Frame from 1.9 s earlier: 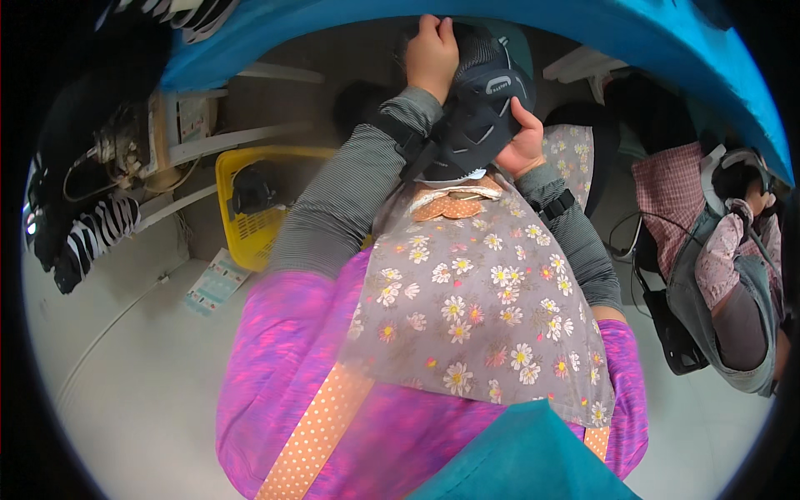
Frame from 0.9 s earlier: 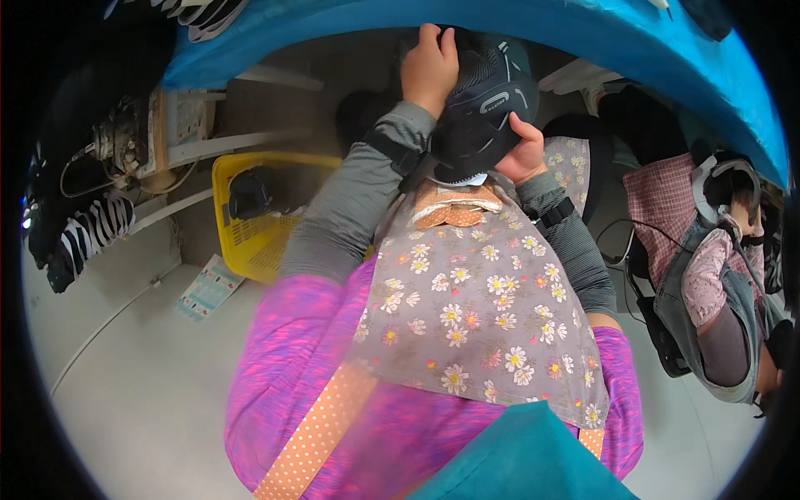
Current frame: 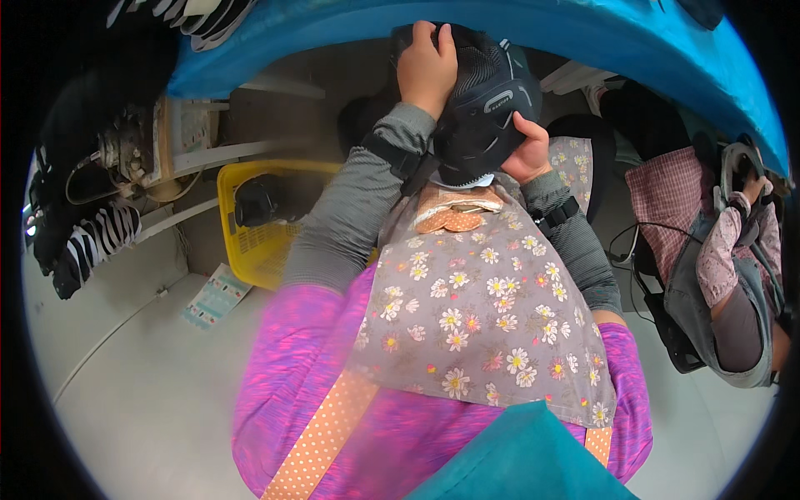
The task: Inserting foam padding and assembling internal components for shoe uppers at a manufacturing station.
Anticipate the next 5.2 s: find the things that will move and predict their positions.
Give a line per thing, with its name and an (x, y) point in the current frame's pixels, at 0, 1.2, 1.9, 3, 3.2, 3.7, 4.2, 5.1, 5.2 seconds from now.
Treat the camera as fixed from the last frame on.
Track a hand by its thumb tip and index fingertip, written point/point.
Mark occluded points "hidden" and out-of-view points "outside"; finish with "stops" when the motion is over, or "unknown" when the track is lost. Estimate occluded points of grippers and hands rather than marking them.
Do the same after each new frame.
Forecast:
black shoe upper with mesh lining: (482, 105) (482, 109) (474, 93) (427, 61) (403, 47) (503, 110) (504, 148) (526, 165) (526, 170)
left hand: (449, 29)/(436, 30) (445, 34)/(435, 37) (415, 6)/(397, 15) unknown
right hand: (517, 110)/(488, 98) (515, 111)/(484, 100) (557, 100)/(502, 99) unknown

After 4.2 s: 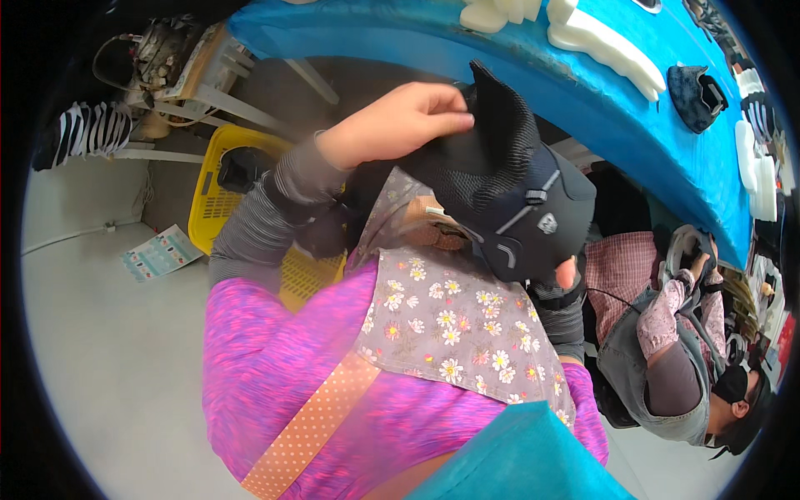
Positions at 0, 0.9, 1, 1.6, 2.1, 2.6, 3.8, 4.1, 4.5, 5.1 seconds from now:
black shoe upper with mesh lining: (512, 177) (525, 195) (525, 198) (524, 201) (517, 214) (524, 206) (540, 209) (536, 190) (534, 195) (523, 213)
left hand: (473, 133)/(461, 140) (524, 119)/(508, 115) (525, 122)/(510, 118) (516, 133)/(503, 126) (511, 149)/(493, 142) (495, 236)/(500, 191) (467, 236)/(489, 227) (467, 216)/(490, 200) (521, 161)/(538, 141) (529, 176)/(524, 172)

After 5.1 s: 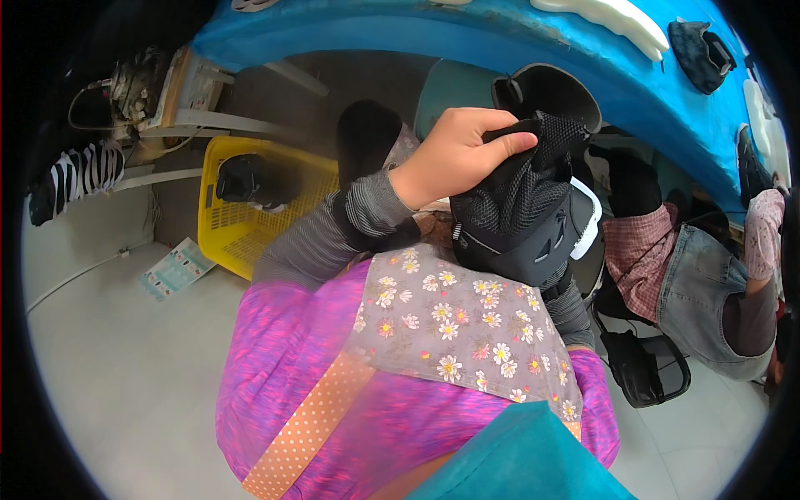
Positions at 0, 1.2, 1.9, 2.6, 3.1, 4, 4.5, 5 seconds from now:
black shoe upper with mesh lining: (525, 185) (503, 185) (503, 178) (501, 182) (504, 185) (519, 197) (520, 194) (527, 191)
left hand: (525, 142)/(520, 138) (504, 124)/(491, 126) (484, 162)/(491, 134) (498, 136)/(496, 142) (506, 146)/(487, 145) (529, 148)/(517, 141) (525, 153)/(522, 138) (522, 139)/(524, 110)
right hand: (488, 201)/(493, 155) (486, 201)/(492, 158) (485, 202)/(491, 162) (483, 198)/(487, 160) (495, 203)/(500, 167) (512, 214)/(517, 180) (493, 206)/(498, 175) (506, 210)/(513, 179)

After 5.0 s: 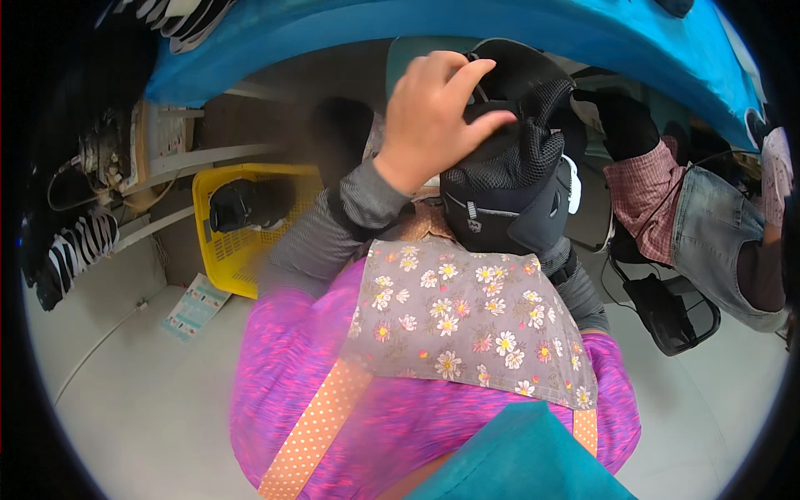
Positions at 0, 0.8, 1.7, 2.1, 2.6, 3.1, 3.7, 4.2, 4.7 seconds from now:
black shoe upper with mesh lining: (512, 160) (532, 199) (533, 199) (530, 194) (548, 102) (500, 83) (500, 90) (513, 122) (518, 97)
left hand: (495, 107)/(489, 77) (503, 231)/(504, 195) (495, 236)/(532, 204) (491, 236)/(511, 194) (490, 116)/(507, 53) (397, 103)/(434, 36) (370, 83)/(426, 49) (438, 107)/(476, 84) (455, 108)/(475, 67)
right hand: (496, 183)/(496, 150) (504, 185)/(507, 155) (503, 191)/(504, 164) (499, 178)/(499, 151) (565, 146)/(575, 130) (536, 124)/(556, 88) (585, 118)/(586, 105) (599, 118)/(610, 131) (536, 155)/(535, 150)

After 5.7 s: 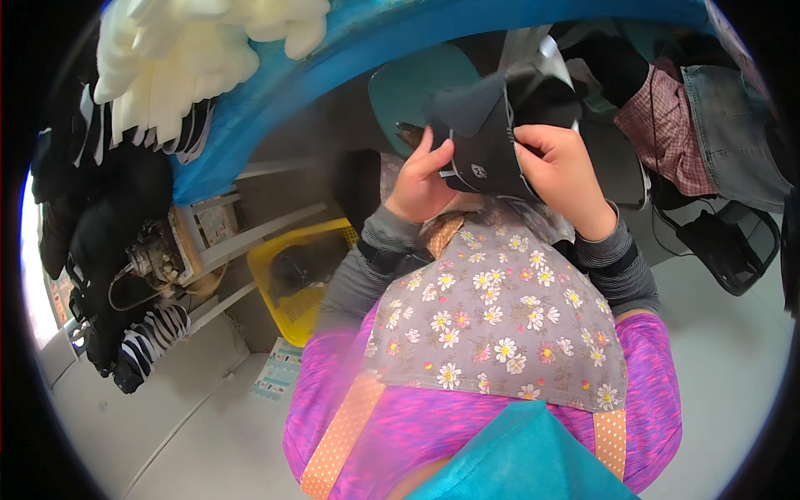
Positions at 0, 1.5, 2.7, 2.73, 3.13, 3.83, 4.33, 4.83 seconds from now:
black shoe upper with mesh lining: (498, 131) (517, 147) (519, 158) (517, 158) (521, 167) (522, 177) (526, 177) (513, 185)
left hand: (433, 133)/(451, 107) (479, 136)/(494, 110) (490, 167)/(477, 117) (488, 173)/(476, 119) (462, 186)/(472, 127) (471, 183)/(482, 136) (462, 182)/(478, 137) (474, 177)/(481, 147)
right hand: (506, 148)/(509, 148) (504, 189)/(503, 181) (495, 188)/(479, 181) (500, 190)/(484, 179) (491, 182)/(493, 172) (491, 165)/(495, 156) (501, 177)/(504, 167) (499, 158)/(504, 151)

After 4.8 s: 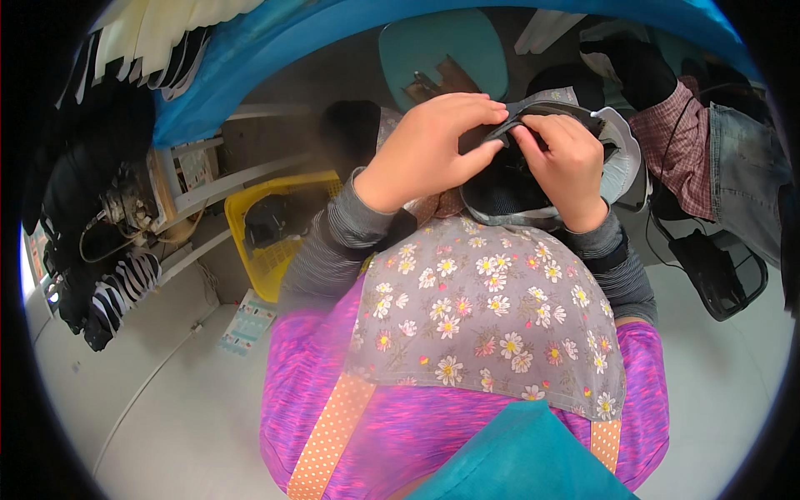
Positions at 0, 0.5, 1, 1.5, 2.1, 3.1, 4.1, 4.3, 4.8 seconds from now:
black shoe upper with mesh lining: (531, 162) (527, 163) (521, 155) (516, 160) (512, 160) (508, 153) (508, 138) (506, 141) (502, 149)
left hand: (492, 145)/(505, 115) (487, 141)/(506, 109) (484, 123)/(495, 101) (467, 127)/(501, 106) (488, 129)/(498, 108) (497, 111)/(469, 99) (474, 117)/(476, 100) (479, 123)/(483, 106) (497, 115)/(485, 107)
right hand: (520, 131)/(527, 125) (522, 136)/(530, 138) (516, 136)/(534, 123) (526, 145)/(526, 134) (509, 129)/(522, 122) (526, 107)/(540, 106) (549, 94)/(564, 98) (547, 84)/(560, 85) (549, 100)/(569, 103)

